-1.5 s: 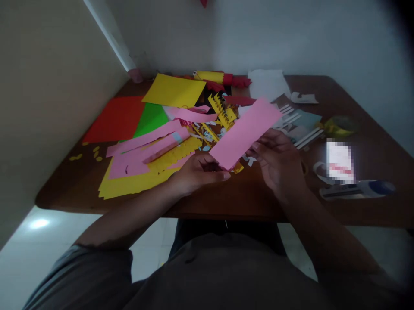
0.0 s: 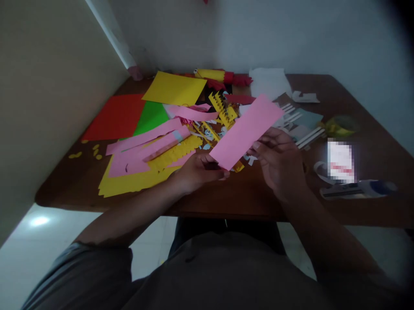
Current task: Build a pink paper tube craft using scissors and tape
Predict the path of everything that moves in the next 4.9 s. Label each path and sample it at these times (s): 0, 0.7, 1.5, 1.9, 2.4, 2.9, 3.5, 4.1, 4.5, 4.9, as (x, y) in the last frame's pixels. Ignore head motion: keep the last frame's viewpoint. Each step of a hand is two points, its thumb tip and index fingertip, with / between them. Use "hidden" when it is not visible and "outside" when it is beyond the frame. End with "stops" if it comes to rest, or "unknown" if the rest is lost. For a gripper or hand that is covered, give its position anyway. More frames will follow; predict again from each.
wide pink paper strip: (246, 133) (245, 133) (243, 136) (240, 141) (239, 138) (238, 136) (240, 135) (236, 139) stops
left hand: (232, 179)/(230, 166) (234, 170)/(230, 168) (234, 178)/(229, 178) (236, 180)/(231, 176) (237, 179)/(234, 172) (238, 175)/(231, 172) (240, 175)/(231, 172) (240, 178)/(234, 174) (241, 175)/(235, 177) (237, 167)/(230, 175)
right hand: (251, 144)/(262, 132) (251, 144)/(261, 133) (252, 141)/(260, 136) (248, 143)/(254, 141) (246, 145)/(253, 139) (240, 150)/(250, 140) (241, 150)/(251, 139) (242, 148)/(250, 141) stops

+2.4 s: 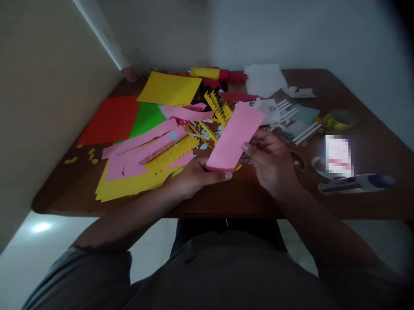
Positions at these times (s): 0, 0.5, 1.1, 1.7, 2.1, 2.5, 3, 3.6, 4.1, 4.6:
wide pink paper strip: (235, 137) (234, 135) (235, 134) (232, 138) (234, 138) (233, 138) (233, 138) (229, 140) (228, 143) (224, 144)
left hand: (234, 179)/(231, 171) (235, 175)/(228, 171) (237, 174)/(228, 172) (236, 178)/(231, 174) (238, 174)/(232, 176) (234, 166)/(227, 175) (236, 175)/(223, 178) (236, 169)/(228, 175) (237, 174)/(229, 176) (236, 172)/(230, 170)
right hand: (242, 144)/(249, 137) (236, 149)/(246, 139) (236, 149)/(246, 138) (237, 147)/(246, 139) (237, 148)/(244, 141) (236, 148)/(244, 142) (237, 147)/(245, 141) (232, 151)/(241, 144) (231, 153)/(239, 147) (227, 156)/(237, 150)

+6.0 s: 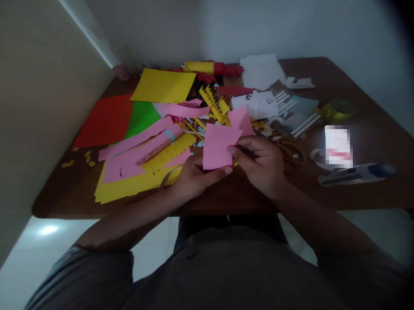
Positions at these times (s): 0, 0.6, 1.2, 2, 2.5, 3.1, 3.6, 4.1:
left hand: (234, 170)/(226, 172) (233, 171)/(226, 169) (233, 169)/(227, 165) (233, 169)/(226, 169) (233, 169)/(229, 164) (232, 169)/(224, 168) (233, 169)/(229, 165) (231, 168)/(227, 162)

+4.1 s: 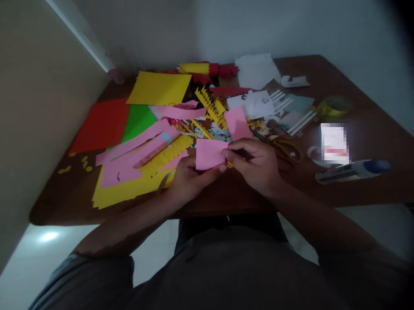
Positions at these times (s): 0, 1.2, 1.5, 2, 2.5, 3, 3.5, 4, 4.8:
wide pink paper strip: (211, 154) (207, 152) (210, 155) (209, 157) (210, 159) (218, 163) (212, 167) (206, 168) (207, 167)
left hand: (228, 169)/(224, 163) (216, 163)/(211, 154) (213, 161)/(206, 156) (212, 159)/(205, 160) (214, 160)/(204, 158) (219, 162)/(211, 160) (217, 159)/(213, 155) (205, 147)/(201, 151) (199, 142)/(196, 150)
right hand: (220, 152)/(223, 155) (222, 153)/(220, 136) (223, 153)/(220, 139) (224, 159)/(218, 141) (226, 159)/(217, 140) (228, 162)/(220, 166) (224, 170)/(223, 173) (219, 172)/(220, 177) (218, 177)/(222, 183)

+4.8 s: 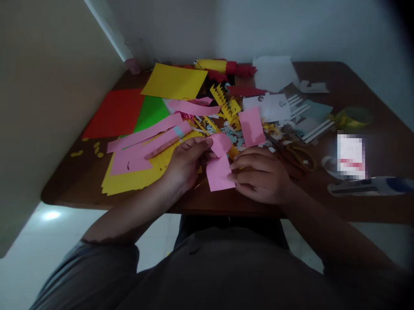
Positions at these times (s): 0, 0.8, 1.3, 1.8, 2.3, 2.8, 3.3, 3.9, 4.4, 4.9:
wide pink paper strip: (220, 165) (225, 162) (222, 159) (221, 147) (226, 141) (233, 146) (236, 144) (230, 145) (231, 148) (228, 149)
left hand: (215, 139)/(210, 147) (232, 159)/(219, 157) (237, 173)/(218, 152) (201, 138)/(216, 136) (238, 168)/(223, 134) (240, 176)/(230, 131) (242, 179)/(218, 125) (238, 164)/(212, 122) (241, 172)/(217, 124) (241, 168)/(217, 122)
right hand: (231, 176)/(234, 183) (238, 166)/(237, 170) (238, 164)/(231, 145) (237, 166)/(236, 136) (246, 151)/(243, 132) (240, 153)/(250, 141) (242, 149)/(252, 137) (235, 153)/(246, 142) (239, 149)/(246, 148) (239, 149)/(245, 150)

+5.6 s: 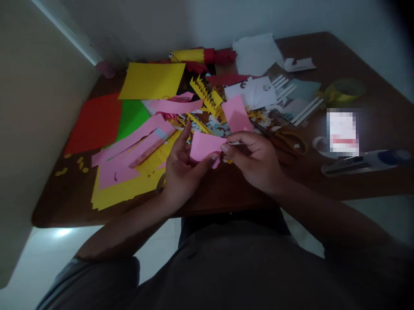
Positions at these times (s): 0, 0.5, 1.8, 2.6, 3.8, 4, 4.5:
wide pink paper strip: (206, 148) (205, 148) (212, 149) (214, 157) (205, 148) (206, 146) (209, 151)
left hand: (218, 157)/(190, 119) (220, 162)/(186, 120) (212, 163)/(216, 157) (214, 163)/(218, 157) (198, 154)/(202, 139) (197, 145)/(192, 144) (209, 155)/(207, 158)
right hand: (217, 148)/(223, 147) (217, 149)/(219, 138) (221, 148)/(217, 135) (218, 154)/(210, 144) (215, 157)/(215, 139) (217, 155)/(215, 137) (219, 156)/(215, 135)

